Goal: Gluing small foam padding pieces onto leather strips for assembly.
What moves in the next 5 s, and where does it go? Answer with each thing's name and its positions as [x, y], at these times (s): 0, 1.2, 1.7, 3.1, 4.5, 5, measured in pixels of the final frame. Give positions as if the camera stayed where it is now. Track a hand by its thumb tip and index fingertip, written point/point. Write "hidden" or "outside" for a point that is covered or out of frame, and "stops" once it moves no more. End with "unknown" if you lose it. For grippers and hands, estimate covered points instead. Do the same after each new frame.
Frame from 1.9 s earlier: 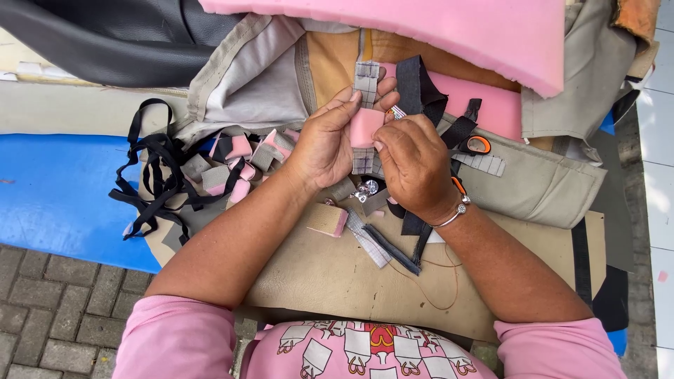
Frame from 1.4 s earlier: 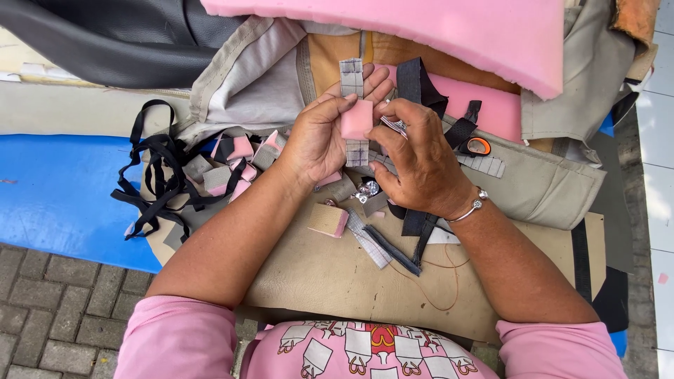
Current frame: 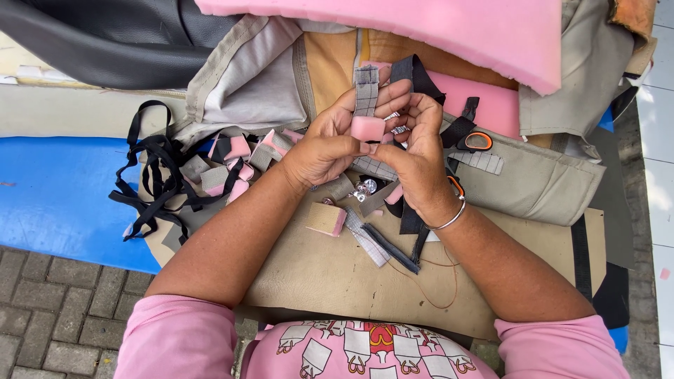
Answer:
small pink foam pad: [368, 128] [354, 129] [348, 132] [381, 113] [344, 75] [331, 68]
short black leather strip with checked backing: [365, 99] [363, 127] [358, 123] [384, 108] [339, 75] [327, 68]
left hand: [371, 152]/[388, 72] [355, 138]/[383, 83] [352, 123]/[378, 82] [392, 126]/[390, 105] [335, 79]/[335, 68] [323, 73]/[325, 63]
right hand: [371, 147]/[404, 100] [380, 132]/[366, 120] [360, 156]/[360, 125] [396, 119]/[396, 104] [394, 168]/[385, 151] [435, 110]/[427, 101]

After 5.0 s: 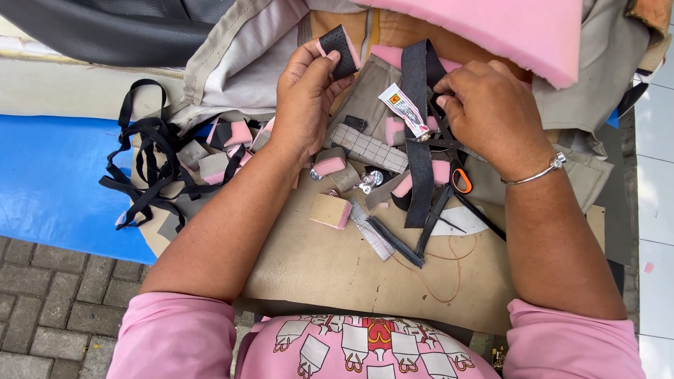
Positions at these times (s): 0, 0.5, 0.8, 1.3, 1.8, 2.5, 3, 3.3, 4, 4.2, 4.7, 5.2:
small pink foam pad: [342, 52] [354, 61] [368, 71] [404, 115] [411, 115] [401, 111] [400, 101] [400, 98] [406, 104] stops
short black leather strip with checked backing: [338, 52] [350, 61] [360, 71] [394, 114] [400, 114] [399, 105] [395, 110] [400, 99] [406, 104] stops
second black leather strip with checked backing: [447, 124] [461, 122] [466, 129] [509, 84] [447, 114] [452, 125] [452, 132] [446, 141] [443, 146] [446, 145] stops
left hand: [333, 57]/[335, 46] [344, 64]/[349, 53] [356, 72]/[364, 63] [389, 112]/[409, 104] [395, 114]/[414, 95] [396, 107]/[404, 88] [396, 118]/[405, 83] [391, 113]/[400, 76] [395, 113]/[406, 84] [397, 115]/[408, 84] [394, 122]/[401, 91] [396, 122]/[401, 89]
right hand: [447, 100]/[440, 91] [469, 127]/[448, 113] [469, 121]/[470, 120] [512, 81]/[512, 70] [452, 130]/[442, 121] [431, 120]/[434, 122] [429, 119]/[431, 124] [425, 130]/[423, 133] [425, 137]/[421, 137] [428, 133]/[426, 130] [423, 138]/[420, 138] [427, 124]/[424, 123]

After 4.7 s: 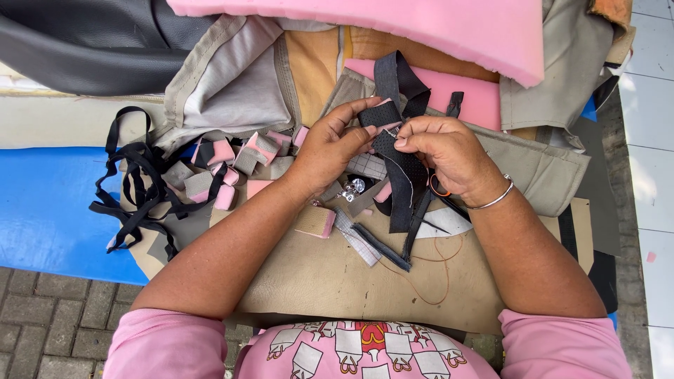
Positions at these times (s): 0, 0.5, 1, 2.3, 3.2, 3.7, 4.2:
small pink foam pad: [380, 116] [379, 116] [375, 110] [378, 118] [371, 129] [372, 133] [375, 122]
short black leather strip with checked backing: [379, 115] [378, 116] [374, 110] [376, 117] [374, 117] [374, 124] [363, 114]
second black leather strip with checked backing: [400, 156] [405, 154] [402, 149] [411, 168] [382, 137] [385, 139] [391, 136]
left hand: [370, 132]/[375, 101] [372, 132]/[374, 100] [370, 126]/[371, 92] [376, 134]/[366, 96] [367, 125]/[362, 126] [362, 124]/[360, 125] [376, 133]/[361, 105]
right hand: [399, 145]/[397, 145] [402, 131]/[399, 130] [393, 129]/[393, 128] [400, 124]/[403, 120] [383, 136]/[382, 133] [391, 124]/[390, 127] [392, 125]/[394, 116]

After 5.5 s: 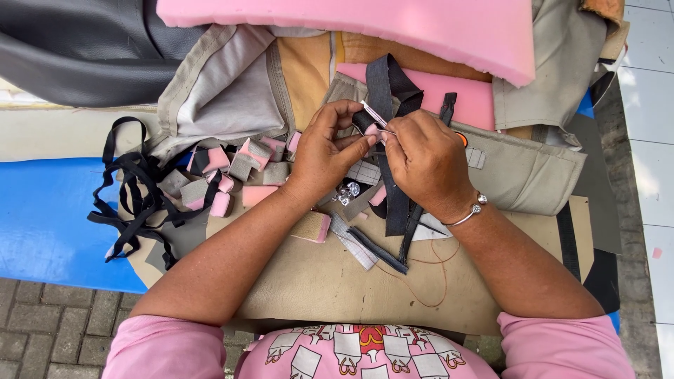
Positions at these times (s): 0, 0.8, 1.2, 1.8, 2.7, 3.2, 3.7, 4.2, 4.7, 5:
right hand: [386, 129]/[388, 128] [385, 132]/[381, 124] [387, 131]/[386, 133] [384, 130]/[384, 134] [384, 126]/[384, 131] [384, 127]/[384, 119] [381, 128]/[377, 126] [390, 127]/[388, 132] [384, 132]/[379, 127] [380, 132]/[374, 128]

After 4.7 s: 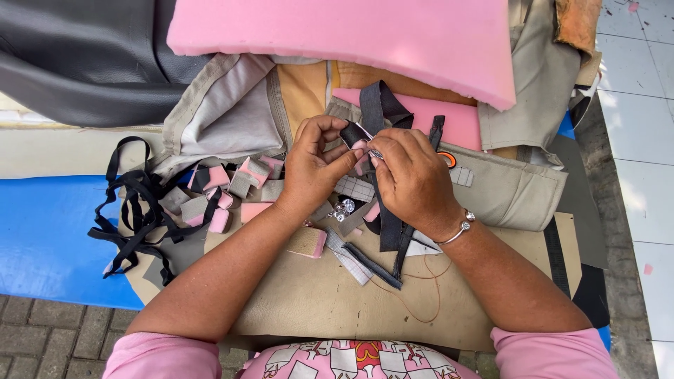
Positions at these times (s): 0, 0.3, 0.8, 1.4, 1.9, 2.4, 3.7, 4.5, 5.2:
small pink foam pad: [358, 145] [357, 146] [369, 137] [370, 151] [363, 147] [365, 144] [369, 137] [358, 145] [360, 143]
short black leather strip with checked backing: [352, 135] [357, 132] [371, 144] [380, 152] [373, 147] [365, 142] [370, 147] [359, 144] [365, 141]
second black leather strip with checked backing: [365, 163] [364, 161] [371, 167] [371, 177] [370, 177] [377, 166] [381, 162] [373, 163] [373, 159]
left hand: [359, 151]/[340, 127] [361, 150]/[347, 123] [368, 162]/[357, 141] [374, 171]/[366, 137] [365, 164]/[364, 133] [362, 149]/[355, 134] [360, 149]/[368, 134] [356, 146]/[364, 156] [365, 155]/[365, 134]
right hand: [375, 152]/[371, 147] [372, 151]/[366, 148] [380, 143]/[376, 127] [386, 141]/[385, 144] [390, 142]/[379, 131] [380, 154]/[378, 124] [389, 146]/[386, 125] [369, 166]/[364, 135] [381, 148]/[373, 146]

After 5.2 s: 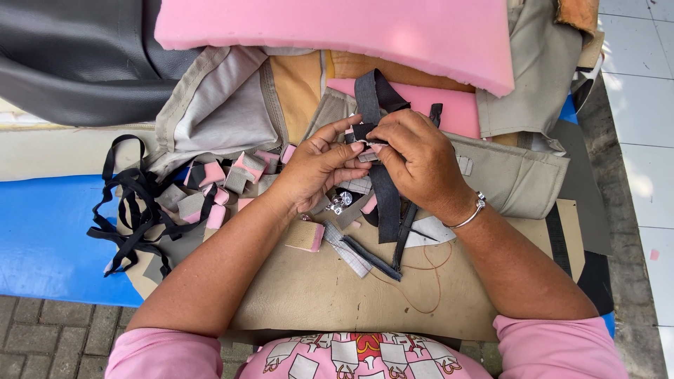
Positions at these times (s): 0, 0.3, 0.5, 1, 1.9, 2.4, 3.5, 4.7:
small pink foam pad: [356, 134] [357, 139] [358, 139] [365, 148] [340, 140] [332, 140] [336, 138] [343, 127]
short black leather strip with checked backing: [361, 132] [357, 138] [357, 138] [361, 137] [344, 129] [337, 130] [341, 128] [340, 117]
second black leather strip with checked backing: [370, 149] [371, 142] [375, 137] [386, 126] [355, 113] [348, 115] [347, 109] [333, 105]
orange-handled scissors: [447, 149] [447, 149] [447, 149] [447, 149] [414, 169] [422, 159] [393, 184] [393, 184]
small white glue tube: hidden hidden hidden [370, 141] [370, 141] [370, 141] [358, 131] [372, 127]
left hand: [362, 147]/[362, 124] [364, 152]/[370, 126] [361, 151]/[371, 125] [359, 146]/[365, 132] [338, 127]/[348, 117] [333, 124]/[337, 122] [328, 115]/[342, 114] [329, 118]/[336, 109]
right hand: [377, 138]/[369, 136] [380, 133]/[373, 132] [382, 131]/[376, 131] [392, 128]/[385, 131] [426, 194]/[427, 149] [444, 173]/[433, 148] [354, 178]/[358, 151] [410, 117]/[412, 117]

